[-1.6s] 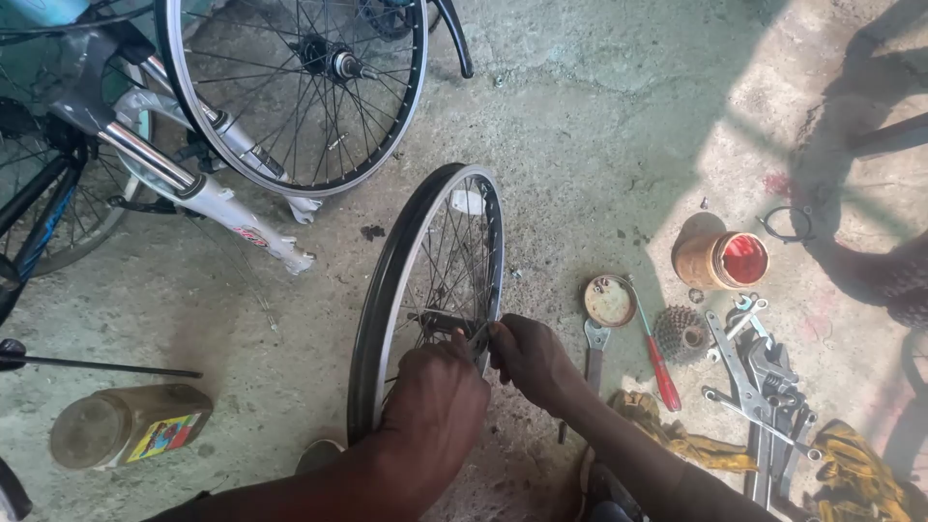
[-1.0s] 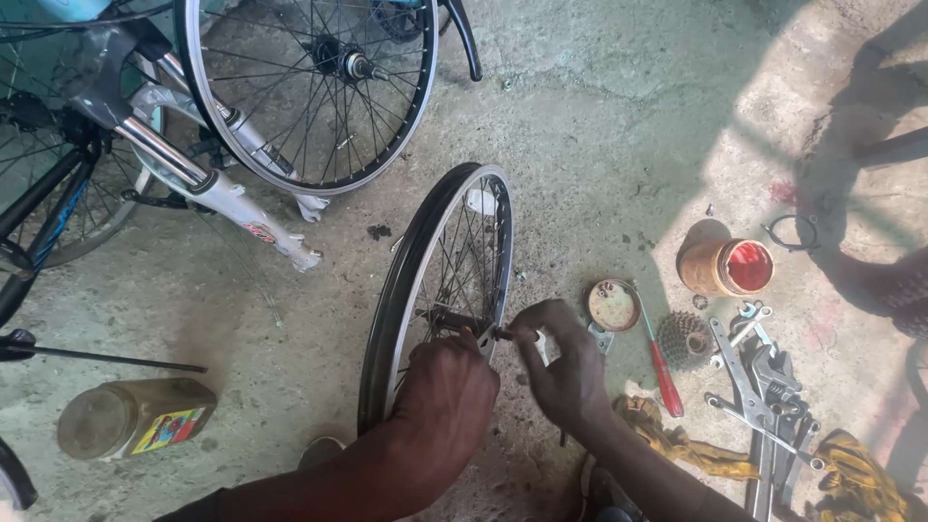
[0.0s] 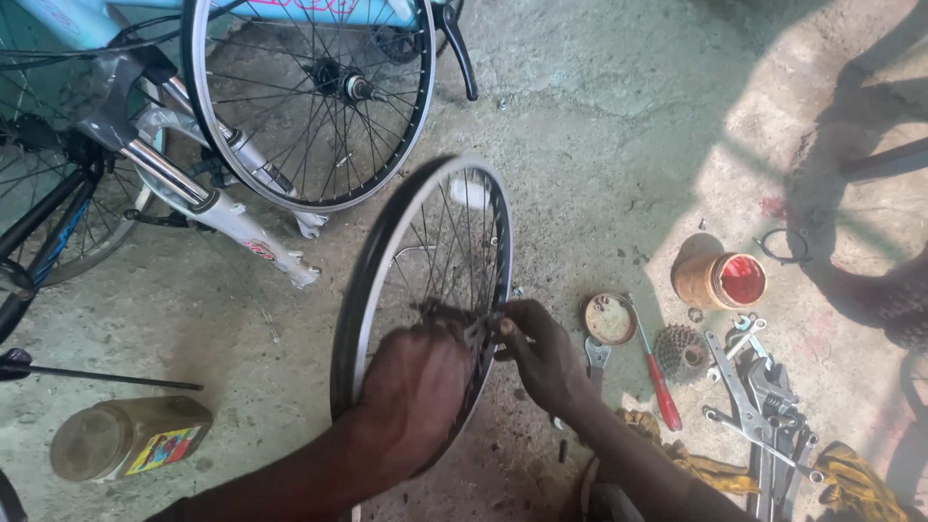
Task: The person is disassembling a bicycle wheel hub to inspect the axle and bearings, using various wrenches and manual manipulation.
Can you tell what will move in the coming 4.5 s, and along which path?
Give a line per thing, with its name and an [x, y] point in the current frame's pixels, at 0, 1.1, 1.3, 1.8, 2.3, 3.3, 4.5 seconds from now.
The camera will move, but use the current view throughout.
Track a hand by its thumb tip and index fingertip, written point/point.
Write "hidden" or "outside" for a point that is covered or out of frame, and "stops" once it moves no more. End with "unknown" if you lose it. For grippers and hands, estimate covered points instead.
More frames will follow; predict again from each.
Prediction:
black and silver tireless bicycle wheel: [428, 316] [472, 245] [488, 249] [496, 259] [472, 285] [247, 368] [360, 404]
blue-handled cone wrench: [474, 336] [504, 389] stops
left hand: [436, 354]/[420, 365] [499, 313]/[414, 216] [462, 285]/[455, 246] [480, 326]/[474, 275] [440, 266]/[455, 254] [236, 296]/[333, 272] [227, 296]/[289, 332]
right hand: [499, 326]/[497, 319] [488, 305]/[493, 280] [520, 295]/[528, 295] [545, 308]/[530, 314] [521, 297]/[523, 307] [371, 484]/[352, 509] [531, 334]/[525, 349]

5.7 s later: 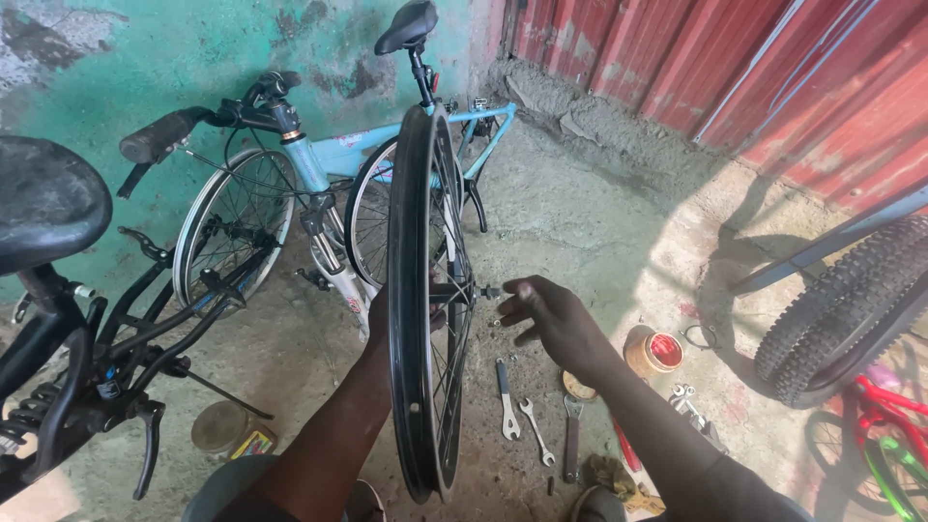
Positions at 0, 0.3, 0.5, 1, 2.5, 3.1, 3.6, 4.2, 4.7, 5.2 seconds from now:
black and silver tireless bicycle wheel: [431, 300] [461, 306] [464, 306] [456, 303] [470, 312] [457, 306] [451, 307] [447, 310] [450, 312] [433, 328]
left hand: [415, 263]/[429, 276] [423, 265]/[444, 278] [422, 266]/[442, 280] [423, 268]/[438, 281] [419, 262]/[438, 284] [415, 264]/[430, 280] [409, 266]/[423, 287] [415, 268]/[427, 283] [424, 269]/[434, 285] [441, 240]/[453, 253]
right hand: [517, 288]/[506, 294] [504, 303]/[502, 316] [515, 291]/[513, 277] [508, 289]/[494, 286] [501, 320]/[510, 319] [504, 298]/[502, 320] [493, 315]/[495, 300] [507, 289]/[504, 295] [527, 279]/[510, 329] [513, 325]/[513, 379]

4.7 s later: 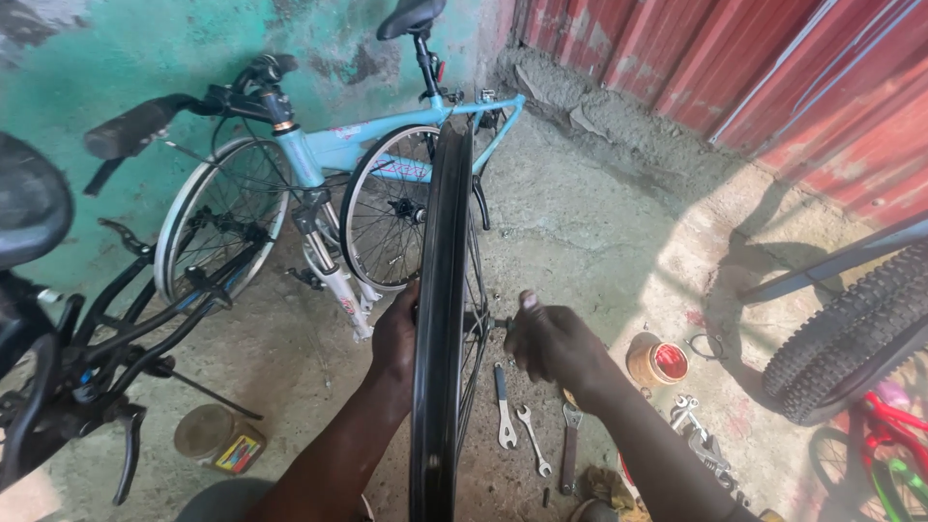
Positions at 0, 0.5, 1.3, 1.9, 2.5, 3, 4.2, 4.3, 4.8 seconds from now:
black and silver tireless bicycle wheel: [445, 326] [427, 342] [456, 341] [465, 326] [451, 332] [446, 332] [445, 332] [445, 333] [418, 341]
small axle nut: hidden hidden hidden hidden [506, 336] [513, 336] [528, 335] [509, 359] hidden
left hand: [419, 279]/[428, 296] [437, 245]/[449, 260] [421, 285]/[440, 298] [421, 283]/[436, 302] [420, 286]/[432, 302] [425, 287]/[435, 299] [420, 286]/[428, 300] [424, 289]/[428, 303] [441, 313]/[451, 318]
right hand: [530, 294]/[510, 347] [513, 341]/[512, 401] [529, 314]/[529, 384] [523, 321]/[509, 347] [506, 346]/[512, 331] [505, 350]/[508, 323] [511, 345]/[517, 325] [509, 340]/[505, 328] [497, 355]/[501, 347]

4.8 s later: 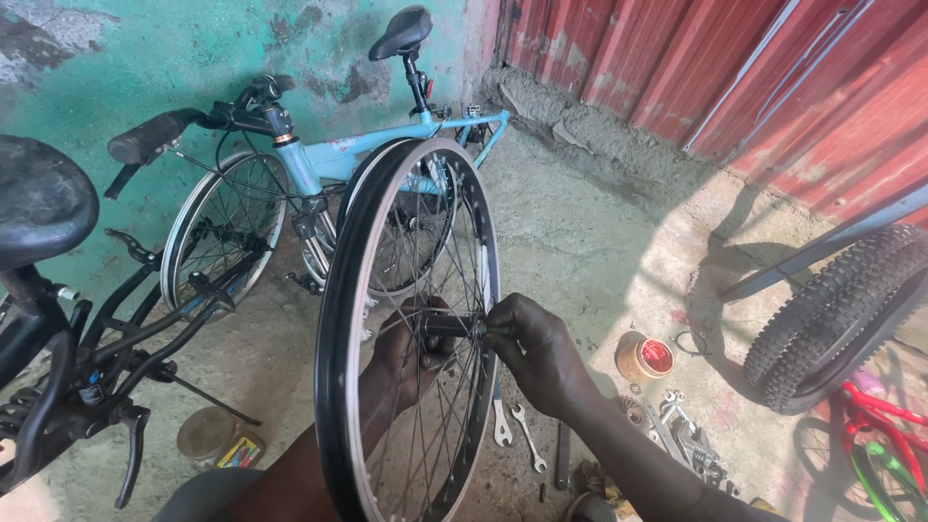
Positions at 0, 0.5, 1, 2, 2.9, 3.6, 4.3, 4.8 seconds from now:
black and silver tireless bicycle wheel: [410, 328] [485, 333] [470, 327] [445, 322] [456, 309] [379, 312] [396, 312] [405, 323]
blue-handled cone wrench: [499, 416] [499, 416] [499, 416] [499, 416] hidden [478, 319] [496, 375] [499, 331]
left hand: [433, 305]/[442, 309] [416, 280]/[433, 310] [390, 262]/[436, 302] [399, 303]/[427, 317] [399, 276]/[425, 295] [390, 272]/[403, 280] [409, 277]/[425, 278] [433, 291]/[440, 301]
right hand: [484, 337]/[487, 329] [495, 326]/[493, 325] [501, 313]/[492, 343] [523, 404]/[527, 403] [505, 394]/[512, 402] [493, 326]/[478, 345] [493, 328]/[484, 359] [512, 318]/[501, 342]

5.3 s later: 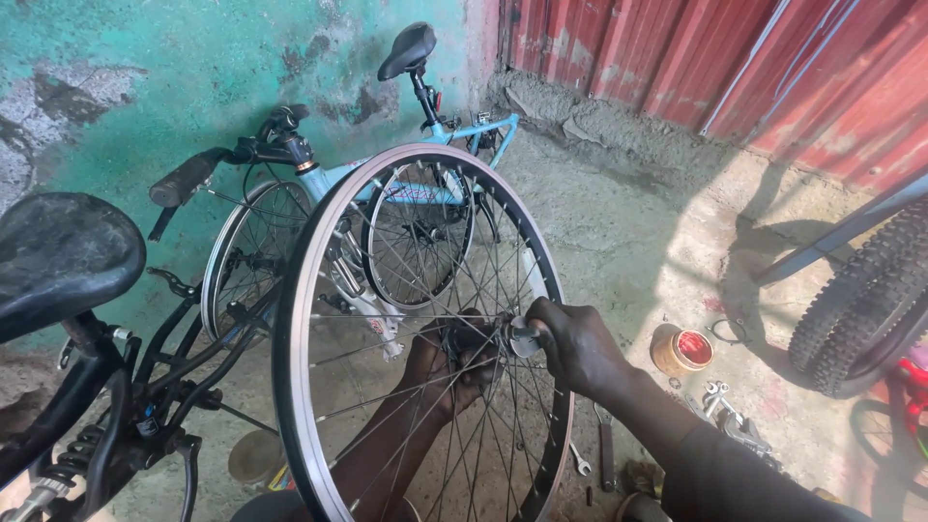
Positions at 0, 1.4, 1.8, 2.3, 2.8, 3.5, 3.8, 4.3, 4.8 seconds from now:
black and silver tireless bicycle wheel: [423, 339] [571, 284] [601, 266] [586, 271] [571, 277] [546, 306] [543, 305] [549, 318] [534, 325]
blue-handled cone wrench: [531, 339] [573, 351] [584, 334] [585, 317] [575, 327] [560, 342] [557, 344] [563, 353] [557, 359]
silver double open-end wrench: [577, 457] hidden hidden hidden [454, 226] [468, 291] [465, 293] [461, 292] hidden
left hand: [462, 320]/[456, 328] [479, 394]/[483, 400] [526, 410]/[523, 405] [481, 371]/[473, 372] [457, 238]/[459, 261] [469, 311]/[478, 289] [465, 305]/[481, 291] [462, 302]/[480, 275] [452, 299]/[467, 305]
right hand: [531, 320]/[527, 324] [579, 274]/[576, 279] [591, 261]/[589, 269] [595, 265]/[599, 273] [577, 262]/[588, 288] [568, 291]/[547, 306] [560, 300]/[546, 305] [558, 297]/[556, 308] [542, 308]/[542, 317]

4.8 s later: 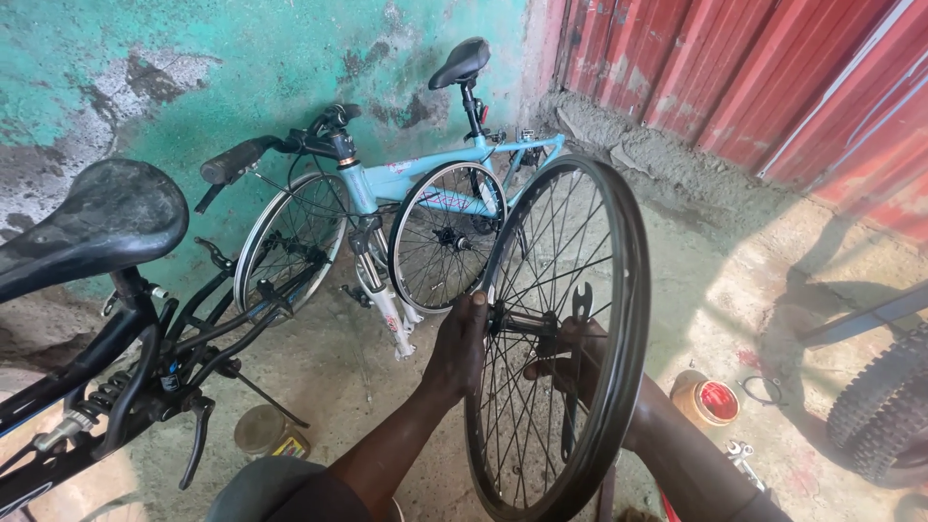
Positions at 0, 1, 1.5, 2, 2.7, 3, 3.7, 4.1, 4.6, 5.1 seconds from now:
black and silver tireless bicycle wheel: [555, 336] [494, 323] [428, 316] [436, 325] [476, 360] [471, 339] [466, 336] [451, 336] [434, 331] [464, 347]
blue-handled cone wrench: [574, 374] [575, 370] [535, 331] [537, 338] [642, 310] [628, 346] [570, 330] [581, 329] [611, 441] hidden
left hand: [477, 300]/[491, 309] [440, 303]/[463, 306] [452, 294]/[482, 294] [467, 297]/[484, 316] [502, 345]/[514, 373] [495, 322]/[509, 348] [462, 307]/[481, 330] [465, 309]/[481, 339] [458, 305]/[467, 328] [464, 321]/[490, 351]
right hand: [565, 320]/[564, 329] [571, 314]/[527, 340] [537, 333]/[535, 358] [545, 328]/[546, 355] [559, 367]/[581, 358] [590, 317]/[596, 334] [538, 354]/[542, 338] [537, 345]/[537, 347] [575, 343]/[597, 350] [552, 335]/[553, 384]

